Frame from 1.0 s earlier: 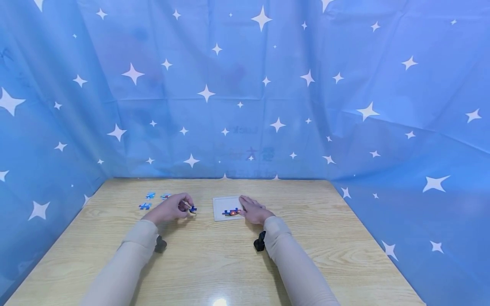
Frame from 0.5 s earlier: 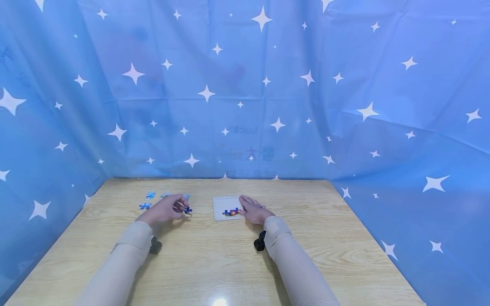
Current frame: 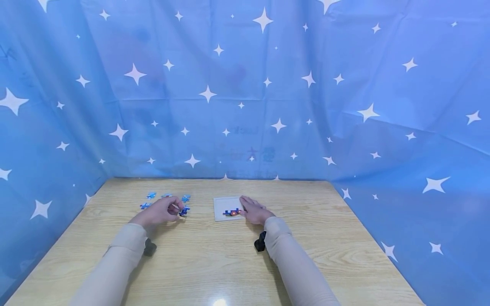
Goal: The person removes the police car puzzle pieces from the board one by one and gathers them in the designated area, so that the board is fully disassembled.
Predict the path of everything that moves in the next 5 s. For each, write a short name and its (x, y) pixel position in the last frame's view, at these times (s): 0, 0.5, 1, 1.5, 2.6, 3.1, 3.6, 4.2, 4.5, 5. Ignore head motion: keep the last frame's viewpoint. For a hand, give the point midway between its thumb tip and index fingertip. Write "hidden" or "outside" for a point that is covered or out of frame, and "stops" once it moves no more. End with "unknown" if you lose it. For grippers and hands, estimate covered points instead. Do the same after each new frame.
left hand: (186, 215) (184, 219) (184, 221) (186, 218) (215, 207) (230, 209) (235, 210) stops

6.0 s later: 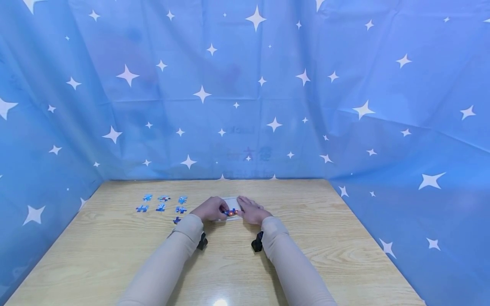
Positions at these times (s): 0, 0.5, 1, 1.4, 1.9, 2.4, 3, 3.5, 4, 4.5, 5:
blue and orange puzzle piece: (227, 212) (227, 212) (226, 212) (223, 211) (219, 210) (213, 208) (205, 208) (197, 207) (191, 207) (185, 207) (178, 210)
left hand: (233, 216) (233, 216) (233, 215) (230, 214) (227, 213) (221, 212) (213, 212) (205, 210) (198, 210) (192, 211) (184, 213)

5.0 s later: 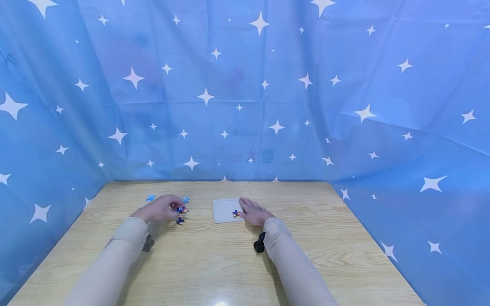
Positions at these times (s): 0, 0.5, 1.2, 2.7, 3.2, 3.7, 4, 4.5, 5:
blue and orange puzzle piece: (181, 210) (170, 211) (163, 217) stops
left hand: (187, 213) (179, 214) (169, 221) (181, 211) (203, 211) (224, 212) (235, 214) (241, 217) (241, 217)

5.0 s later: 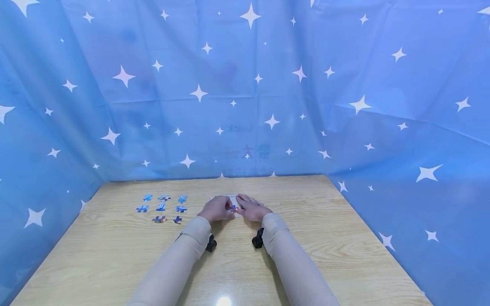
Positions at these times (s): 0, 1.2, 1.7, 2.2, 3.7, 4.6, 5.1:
red and blue puzzle piece: (234, 208) (231, 206) (226, 205) (224, 204) (202, 203) (192, 203) (184, 204)
left hand: (238, 214) (235, 211) (230, 209) (228, 209) (207, 206) (197, 206) (187, 207)

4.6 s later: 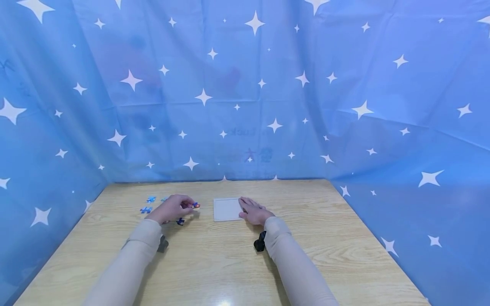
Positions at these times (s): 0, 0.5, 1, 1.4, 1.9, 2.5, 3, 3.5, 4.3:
red and blue puzzle piece: (195, 205) (187, 205) (180, 206) (175, 206) (167, 206) (156, 207) (147, 212) (143, 220) (143, 221)
left hand: (200, 208) (191, 208) (184, 209) (179, 210) (172, 210) (160, 210) (152, 215) (147, 223) (146, 223)

